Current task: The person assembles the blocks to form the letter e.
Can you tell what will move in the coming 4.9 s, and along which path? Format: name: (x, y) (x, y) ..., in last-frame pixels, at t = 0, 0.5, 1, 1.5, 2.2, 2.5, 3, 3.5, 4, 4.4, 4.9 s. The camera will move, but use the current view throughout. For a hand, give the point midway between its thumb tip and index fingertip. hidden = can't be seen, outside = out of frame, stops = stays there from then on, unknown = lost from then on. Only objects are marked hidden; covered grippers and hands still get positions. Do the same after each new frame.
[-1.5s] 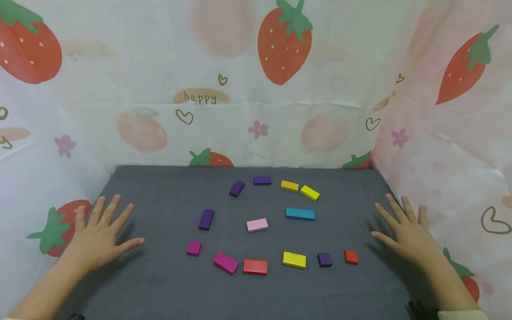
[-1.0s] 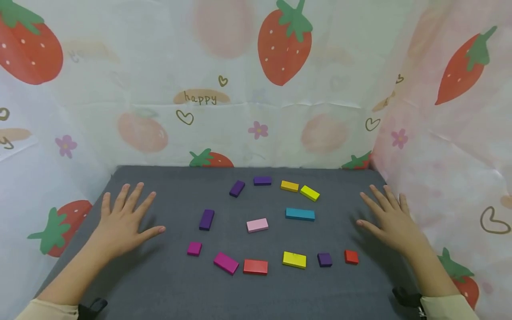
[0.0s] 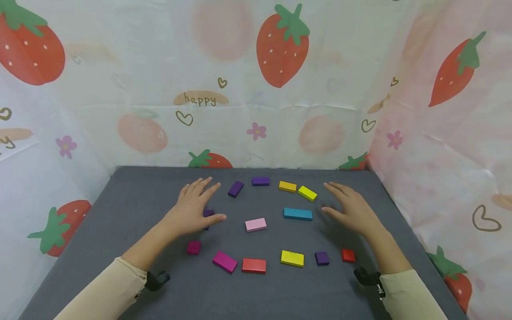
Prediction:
light pink block: (255, 225) (255, 225) (255, 225) (255, 225) (257, 223) (258, 223) (262, 211) (264, 206) (266, 210) stops
long blue block: (298, 213) (298, 213) (298, 213) (298, 213) (292, 213) (292, 213) (293, 213) (293, 212) (293, 212) (288, 211) (282, 210)
left hand: (221, 197) (242, 204) (255, 212) (258, 219) (257, 221) (257, 221) (261, 209) (263, 204) (265, 207) stops
right hand: (314, 195) (300, 196) (291, 201) (286, 205) (283, 209) (283, 209) (283, 209) (284, 209) (283, 209) (280, 207) (273, 207)

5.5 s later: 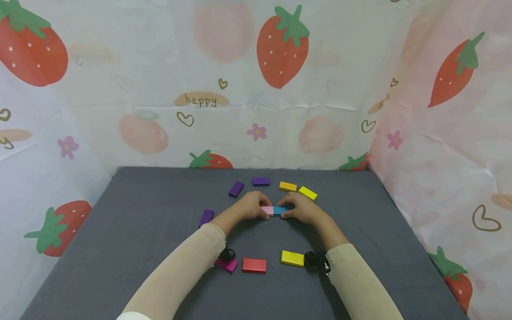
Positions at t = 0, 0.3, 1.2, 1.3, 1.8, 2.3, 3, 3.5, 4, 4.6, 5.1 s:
bright yellow block: (308, 193) (308, 193) (308, 193) (308, 193) (308, 193) (306, 194) (305, 192) (306, 192) (304, 191) (298, 196) (296, 197)
right hand: (273, 207) (273, 207) (282, 199) (285, 197) (295, 186) (298, 186) (298, 189) (298, 189) (296, 189) (290, 191) (288, 193)

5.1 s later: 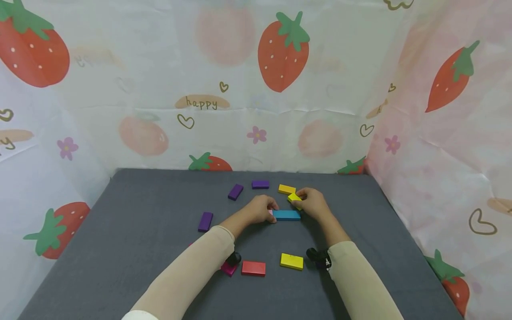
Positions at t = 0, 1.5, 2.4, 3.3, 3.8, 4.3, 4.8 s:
left hand: (272, 212) (272, 212) (272, 212) (272, 212) (272, 212) (274, 211) (275, 192)

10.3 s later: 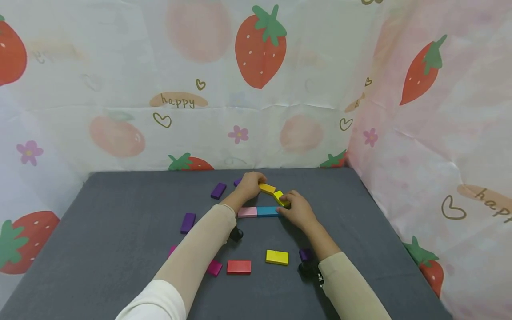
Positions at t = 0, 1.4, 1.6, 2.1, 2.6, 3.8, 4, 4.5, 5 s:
purple rectangular block: (238, 182) (244, 181) (244, 181) (244, 181) (244, 180) (250, 186) stops
left hand: (258, 182) (236, 176) (237, 177) (239, 180) (240, 179) (244, 183) stops

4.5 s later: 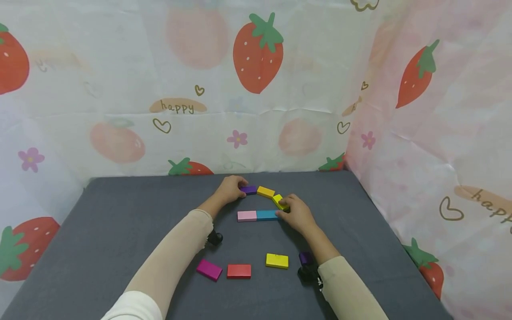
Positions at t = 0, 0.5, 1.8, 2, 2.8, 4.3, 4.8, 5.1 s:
purple rectangular block: hidden hidden hidden (216, 198) (219, 193) (223, 194) (231, 197) (232, 198)
left hand: (243, 187) (243, 188) (237, 182) (230, 181) (220, 190) (221, 192) (229, 196) (230, 197)

